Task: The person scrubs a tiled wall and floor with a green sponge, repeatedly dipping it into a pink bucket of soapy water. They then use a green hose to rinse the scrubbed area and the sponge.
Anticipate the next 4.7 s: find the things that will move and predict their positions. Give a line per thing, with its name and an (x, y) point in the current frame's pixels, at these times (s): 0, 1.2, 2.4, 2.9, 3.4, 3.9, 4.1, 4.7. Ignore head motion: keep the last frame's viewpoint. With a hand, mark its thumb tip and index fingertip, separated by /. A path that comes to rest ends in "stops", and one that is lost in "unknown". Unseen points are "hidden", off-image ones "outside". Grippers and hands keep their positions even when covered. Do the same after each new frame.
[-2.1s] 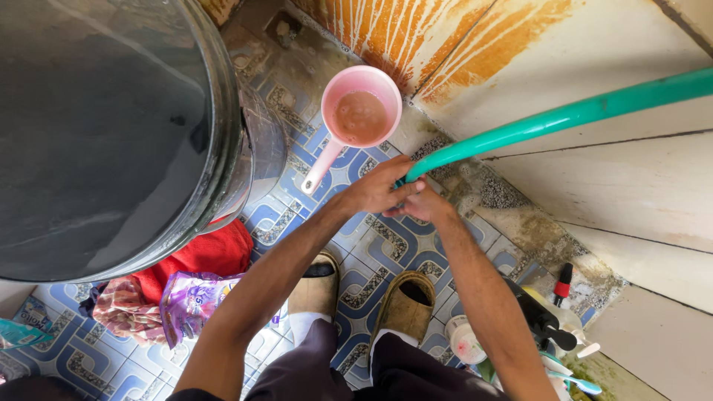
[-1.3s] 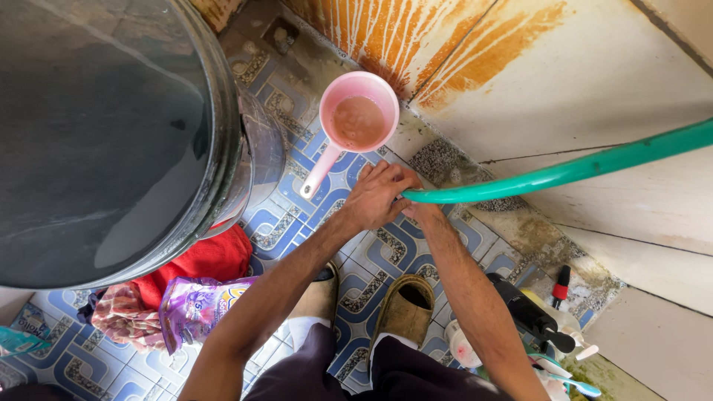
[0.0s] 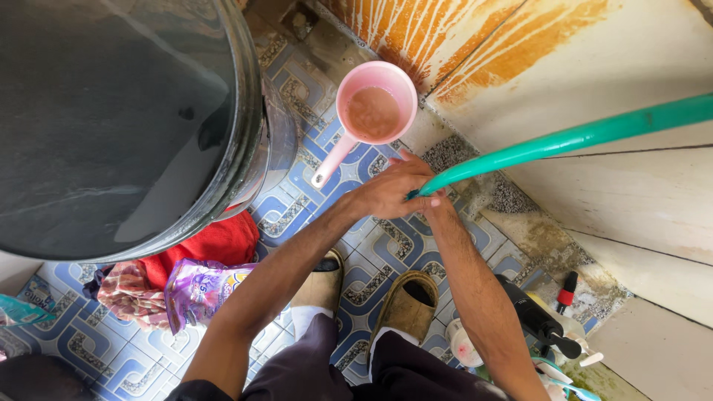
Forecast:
green hose: (557, 141) (537, 154) (506, 113) (503, 107) (500, 105) (489, 105) (474, 99) (430, 114)
pink plastic water dipper: (375, 105) (375, 105) (382, 103) (372, 101) (379, 107) (367, 115) (375, 106) (347, 92)
left hand: (436, 207)/(440, 195) (408, 181)/(410, 163) (345, 128)/(345, 147) (339, 132)/(343, 140) (352, 160)/(350, 145) (352, 153)/(346, 150) (340, 140)/(344, 148) (328, 162)/(320, 152)
right hand: (417, 159)/(402, 153) (407, 193)/(406, 168) (374, 138)/(369, 129) (382, 125)/(379, 116) (377, 129)/(374, 117) (385, 124)/(383, 114) (388, 121)/(386, 114) (382, 154)/(378, 143)

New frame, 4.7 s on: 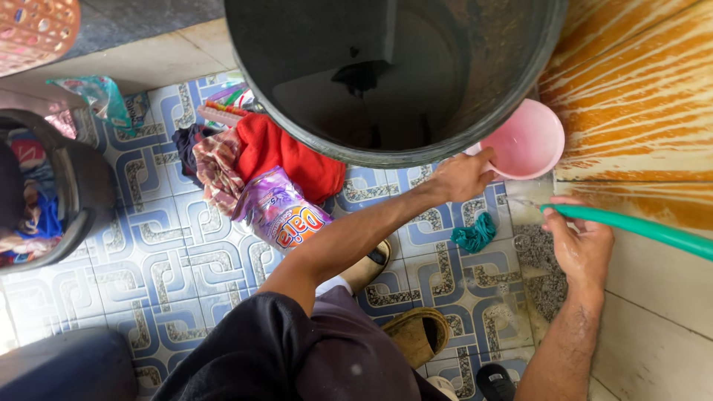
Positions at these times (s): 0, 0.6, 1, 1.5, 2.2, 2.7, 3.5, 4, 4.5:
green hose: (629, 224) (594, 239) (655, 277) (701, 268) outside outside hidden hidden hidden
left hand: (493, 175)/(492, 162) (530, 258)/(550, 221) (553, 263)/(563, 248) (578, 212)/(589, 197) (577, 190)/(597, 180) (583, 185)/(603, 170) unknown
right hand: (548, 211)/(554, 201) (509, 233)/(511, 218) (524, 220)/(517, 209) (509, 211)/(505, 205) (514, 214)/(512, 206) (528, 204)/(526, 196) unknown

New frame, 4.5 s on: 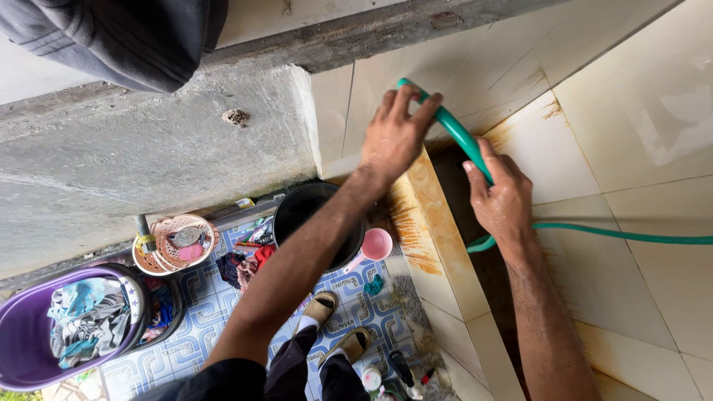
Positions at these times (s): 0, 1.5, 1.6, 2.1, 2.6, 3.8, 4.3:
green hose: (474, 154) (523, 130) (522, 136) (487, 158) (469, 174) (455, 273) (458, 285)
left hand: (427, 119)/(439, 96) (482, 97)/(501, 84) (484, 103)/(502, 92) (453, 131)/(470, 124) (446, 154)/(460, 144) (423, 232)/(427, 220) (427, 253)/(429, 242)
right hand: (470, 163)/(479, 138) (521, 135)/(535, 118) (520, 141)/(533, 123) (487, 165)/(497, 148) (468, 182)/(478, 165) (429, 247)/(434, 235) (433, 266)/(437, 251)

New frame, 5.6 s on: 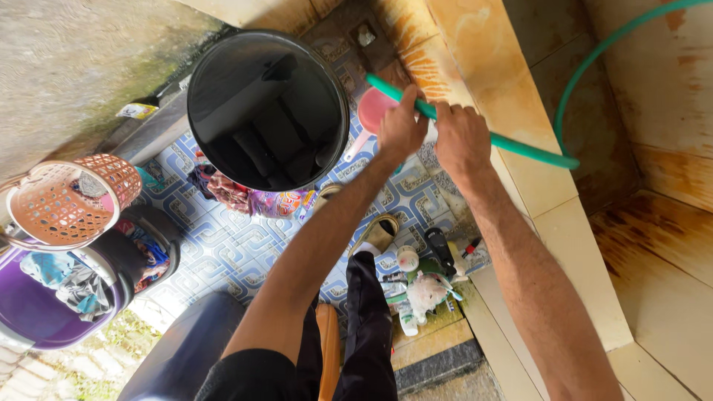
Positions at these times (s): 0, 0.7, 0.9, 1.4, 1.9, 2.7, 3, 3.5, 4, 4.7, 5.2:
green hose: (524, 150) (543, 119) (547, 112) (554, 119) (553, 118) (550, 116) (553, 117) (560, 121) (589, 120) stops
left hand: (429, 111)/(421, 97) (392, 66)/(379, 56) (395, 66)/(381, 43) (445, 99)/(437, 80) (444, 114)/(433, 104) (437, 115)/(428, 103) (431, 111)/(424, 102) (433, 126)/(428, 116) outside unknown
right hand: (440, 129)/(438, 110) (484, 110)/(480, 83) (494, 111)/(493, 81) (508, 111)/(504, 98) (511, 112)/(501, 95) (498, 118)/(491, 98) (494, 119)/(491, 96) (531, 132)/(533, 107) outside unknown

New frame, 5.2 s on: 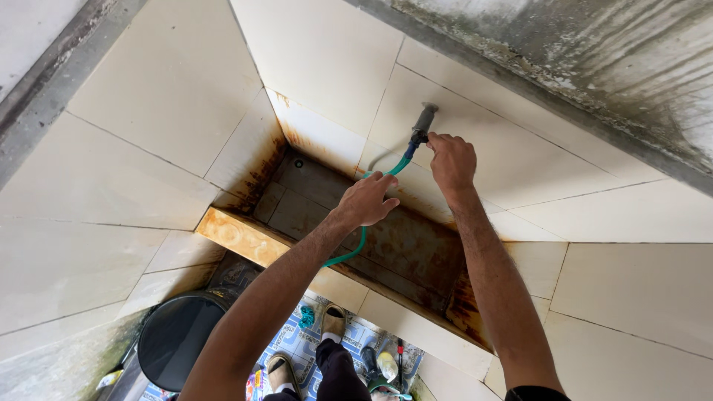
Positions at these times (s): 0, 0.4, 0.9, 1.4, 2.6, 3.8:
green hose: (361, 245) (361, 245) (361, 245) (361, 245) (332, 241) (326, 239)
pink plastic water dipper: (273, 286) (273, 286) (273, 286) (273, 286) (296, 299) (299, 322)
black tap handle: (424, 138) (456, 133) hidden hidden hidden hidden
left hand: (396, 203)/(393, 184) (358, 226)/(354, 211) (270, 307)/(266, 299) (222, 386)/(224, 374) (295, 320)/(278, 314) (294, 358)/(285, 348)
right hand: (434, 143)/(430, 143) (426, 155)/(426, 141) (289, 276)/(285, 266) (243, 351)/(241, 340) (276, 300)/(279, 295) (292, 305)/(298, 303)

